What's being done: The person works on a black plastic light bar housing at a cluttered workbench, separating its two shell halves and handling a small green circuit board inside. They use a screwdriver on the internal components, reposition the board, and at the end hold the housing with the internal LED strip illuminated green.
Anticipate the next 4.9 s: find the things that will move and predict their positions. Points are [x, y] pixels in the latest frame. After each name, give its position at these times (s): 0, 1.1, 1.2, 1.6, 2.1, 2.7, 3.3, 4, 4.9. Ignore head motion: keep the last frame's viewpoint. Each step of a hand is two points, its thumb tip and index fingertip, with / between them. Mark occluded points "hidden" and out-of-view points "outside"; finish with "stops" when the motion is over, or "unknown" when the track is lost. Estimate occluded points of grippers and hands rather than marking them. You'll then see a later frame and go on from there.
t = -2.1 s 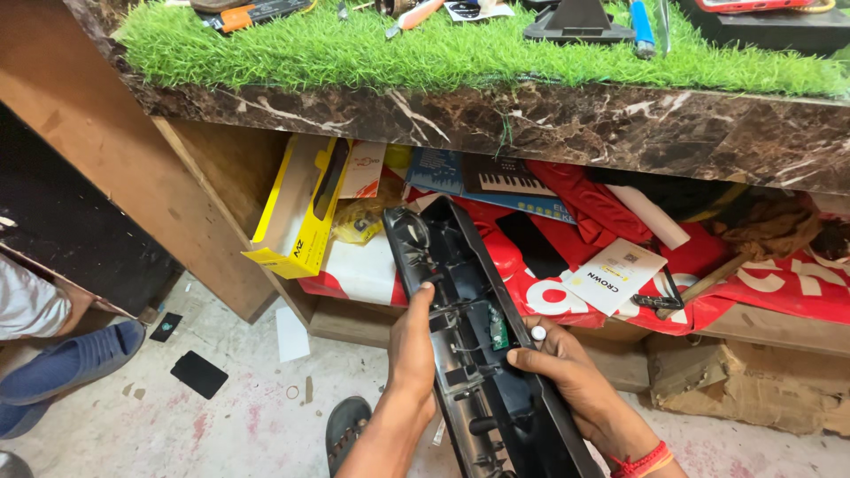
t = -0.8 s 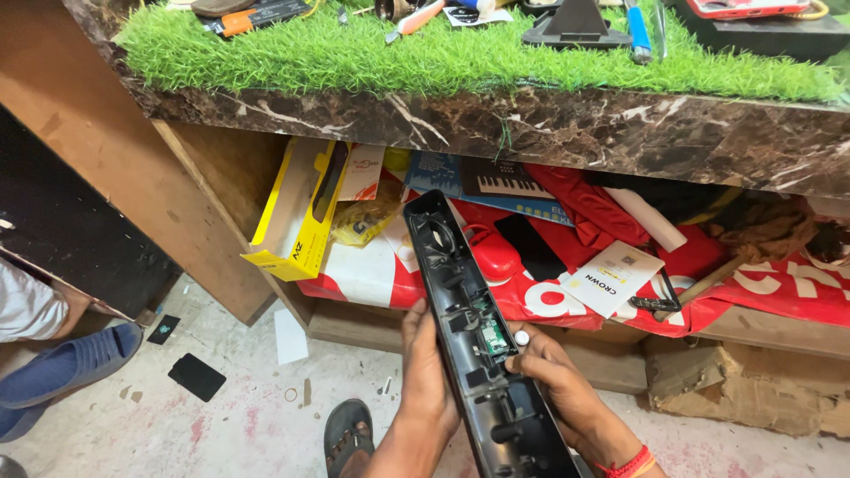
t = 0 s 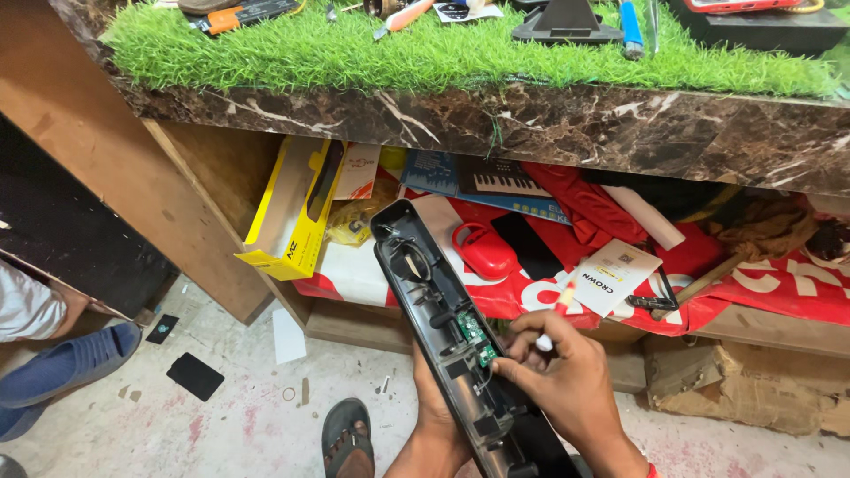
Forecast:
black plastic housing shell: [478, 345] [473, 352] [470, 352] [461, 353] [444, 348] [469, 359] [479, 353] stops
black cover panel with LED strip: [460, 361] [456, 370] [454, 370] [448, 374] [438, 372] [472, 386] [489, 385] [492, 383] [497, 385]
small green circuit board: [477, 339] [466, 340] [462, 340] [462, 340] [449, 333] [481, 355] [483, 342] [499, 344] [504, 350]
red screwdriver with white cap: [555, 319] [588, 337] [567, 341] [520, 374] [506, 369] [532, 372] [537, 366] [563, 346] [567, 346]
left hand: [422, 321]/[476, 323] [404, 332]/[459, 315] [400, 334]/[460, 318] [403, 342]/[461, 320] [400, 339]/[441, 321] [417, 350]/[465, 339] [460, 337]/[479, 335] [465, 346]/[485, 342] [472, 353]/[486, 342]
right hand: [497, 364]/[513, 334] [556, 326]/[555, 332] [537, 332]/[534, 336] [488, 375]/[505, 387] [480, 371]/[480, 350] [512, 401]/[503, 369] [519, 387]/[498, 348] [525, 352]/[524, 357] [533, 366]/[526, 355]

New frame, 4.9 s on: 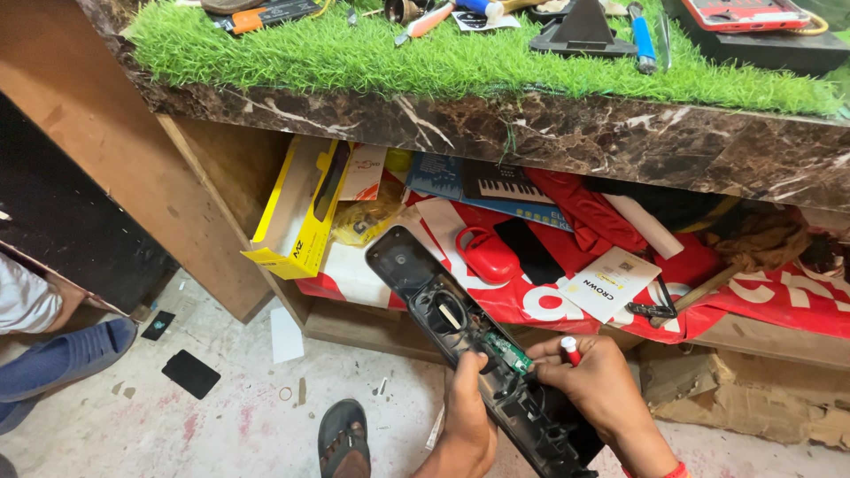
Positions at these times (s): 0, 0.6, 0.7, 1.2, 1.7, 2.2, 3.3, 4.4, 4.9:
black plastic housing shell: [487, 356] [494, 361] [494, 365] [491, 360] [491, 359] [494, 353] [492, 352] [399, 298] [289, 310]
black cover panel with LED strip: [502, 388] [507, 391] [510, 395] [509, 396] [507, 391] [503, 396] [534, 454] [504, 424] [533, 386]
small green circuit board: [509, 353] [515, 358] [515, 361] [517, 357] [514, 352] [516, 350] [493, 379] [502, 371] [542, 340]
red screwdriver with white cap: [571, 351] [578, 348] [573, 349] [577, 350] [580, 349] [589, 346] [541, 382] [568, 377] [613, 357]
left hand: [478, 355]/[492, 345] [474, 357]/[499, 350] [471, 355]/[494, 348] [417, 334]/[477, 325] [401, 332]/[469, 309] [403, 323]/[467, 304] [434, 335]/[498, 327] [349, 313]/[410, 269] [266, 316]/[304, 271]
right hand: [538, 370]/[530, 359] [540, 366]/[534, 359] [538, 366]/[534, 361] [541, 367]/[539, 363] [546, 363]/[542, 357] [552, 359]/[544, 354] [523, 391]/[520, 369] [537, 395]/[539, 390] [568, 367]/[563, 361]

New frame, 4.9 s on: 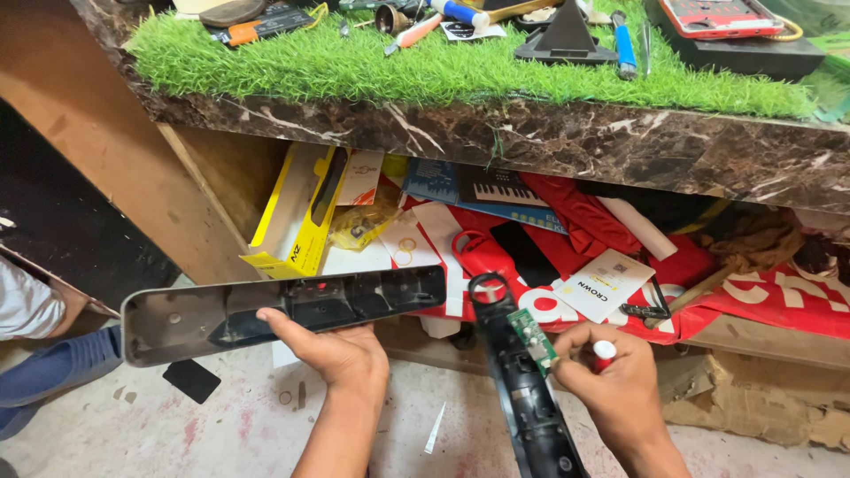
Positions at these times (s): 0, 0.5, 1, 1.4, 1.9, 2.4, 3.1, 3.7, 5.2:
black plastic housing shell: [286, 312] [423, 308] [482, 352] [486, 353] [497, 337] [468, 316] [479, 340] [485, 352] [494, 354]
black cover panel with LED strip: [525, 385] [491, 366] [549, 366] [559, 367] [523, 362] [485, 352] [495, 376] [490, 384] [502, 390]
small green circuit board: [534, 340] [515, 320] [611, 287] [637, 286] [603, 286] [526, 317] [537, 311] [511, 350] [503, 353]
red screwdriver with white cap: [603, 356] [587, 346] [668, 330] [683, 343] [639, 341] [585, 363] [593, 345] [545, 358] [532, 366]
left hand: [262, 317]/[300, 274] [382, 301]/[438, 281] [513, 373]/[517, 362] [517, 398]/[516, 379] [537, 397]/[538, 366] [465, 341]/[482, 320] [477, 354]/[494, 336] [484, 366]/[499, 348] [504, 387]/[513, 372]
right hand: [559, 366]/[555, 360] [538, 351]/[536, 345] [618, 316]/[608, 311] [637, 316]/[632, 311] [598, 318]/[604, 315] [535, 345]/[540, 343] [553, 340]/[554, 332] [532, 367]/[532, 345] [532, 379]/[516, 354]

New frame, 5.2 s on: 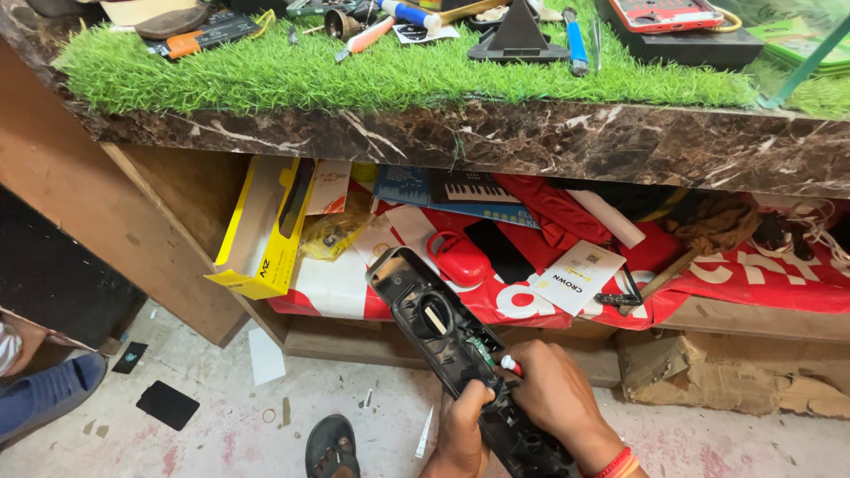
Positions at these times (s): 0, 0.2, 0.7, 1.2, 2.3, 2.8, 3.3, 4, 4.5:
black cover panel with LED strip: [485, 392] [481, 389] [489, 392] [474, 393] [470, 390] [460, 385] [482, 373] [503, 352] [515, 346]
red screwdriver with white cap: [513, 365] [517, 356] [521, 355] [502, 356] [492, 354] [490, 353] [498, 356] hidden hidden
left hand: [486, 389]/[496, 372] [483, 388]/[496, 368] [485, 389]/[500, 365] [475, 384]/[476, 360] [475, 380]/[483, 362] [399, 373]/[455, 343] [462, 376]/[483, 372] [502, 364]/[463, 352] [520, 370]/[461, 338]
right hand: [513, 378]/[497, 354] [501, 371]/[499, 360] [505, 373]/[507, 366] [495, 365]/[496, 355] [492, 368]/[500, 346] [486, 369]/[492, 343] [490, 374]/[488, 352] [501, 371]/[508, 356] [508, 368]/[501, 355]

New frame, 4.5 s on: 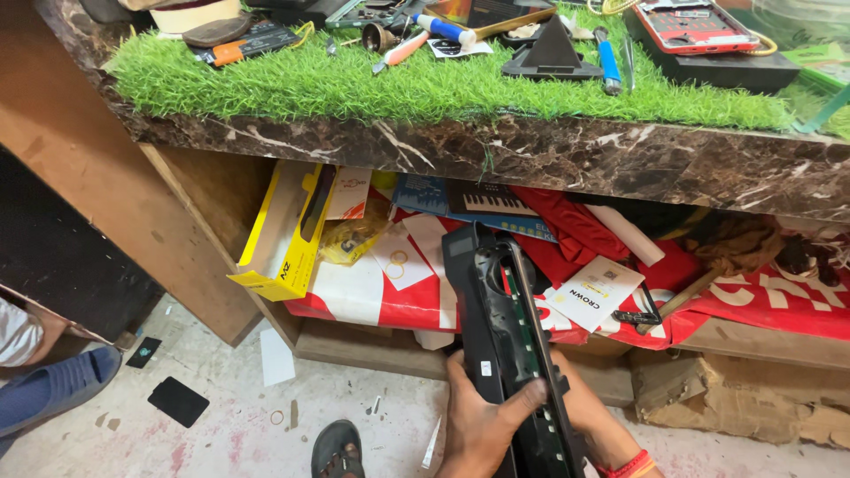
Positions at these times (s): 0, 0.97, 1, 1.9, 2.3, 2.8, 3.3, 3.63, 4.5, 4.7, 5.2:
black plastic housing shell: [487, 356] [485, 352] [487, 352] [499, 379] [502, 386] [503, 383] [481, 378] [476, 372] [455, 354] [446, 353] [446, 353]
black cover panel with LED strip: [534, 361] [544, 360] [543, 361] [520, 377] [520, 383] [521, 384] [504, 376] [522, 370] [521, 362] [505, 363] [503, 358]
small green circuit board: hidden [499, 361] [499, 361] [495, 382] [494, 392] [493, 396] [483, 379] [476, 368] [462, 354] [451, 354] [453, 355]
red screwdriver with white cap: hidden hidden hidden hidden hidden [533, 361] [564, 354] [562, 365] [549, 370] stops
left hand: [540, 386]/[479, 350] [482, 353]/[491, 338] [483, 355]/[492, 339] [495, 360]/[505, 357] [499, 363]/[504, 363] [495, 367]/[507, 367] [469, 343]/[489, 347] [466, 344]/[488, 350] [459, 364]/[468, 347] [456, 359]/[463, 342] [458, 360]/[456, 341]
right hand: [523, 382]/[517, 369] [517, 366]/[511, 365] [517, 367]/[509, 366] [501, 383]/[504, 354] [508, 384]/[506, 370] [509, 383]/[517, 363] [533, 354]/[524, 361] [529, 374]/[514, 365] [531, 370]/[505, 365] [520, 386]/[496, 378] [524, 387]/[501, 372]

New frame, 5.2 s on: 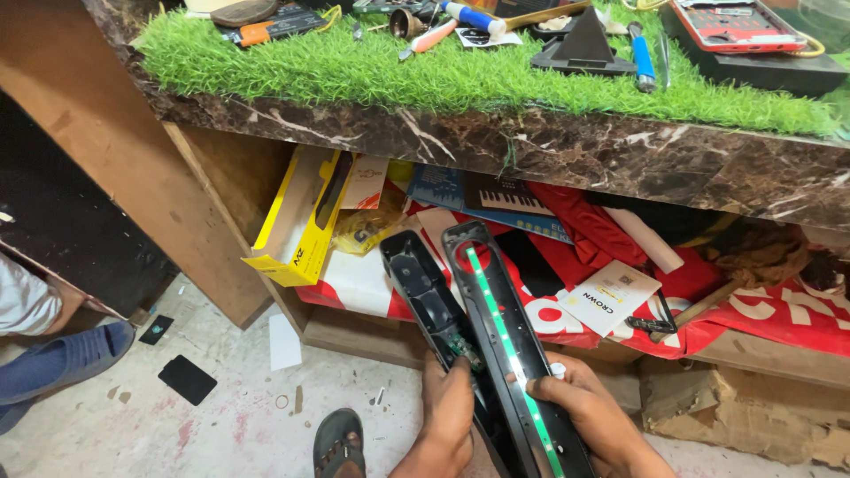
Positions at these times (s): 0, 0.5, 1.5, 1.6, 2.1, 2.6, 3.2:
black cover panel with LED strip: [511, 356] [513, 352] [509, 351] [510, 351] [515, 351] [514, 352] [529, 347]
small green circuit board: [461, 351] [460, 347] [451, 338] [451, 338] [457, 335] stops
left hand: [466, 356]/[465, 337] [466, 357]/[457, 338] [471, 347]/[451, 330] [474, 346]/[452, 329] [477, 353]/[449, 326] [468, 355]/[451, 328] [484, 355]/[458, 328]
right hand: [532, 387]/[509, 370] [536, 394]/[509, 373] [529, 388]/[513, 375] [530, 386]/[513, 375] [532, 383]/[518, 378] [530, 383]/[516, 379] [543, 372]/[526, 368]

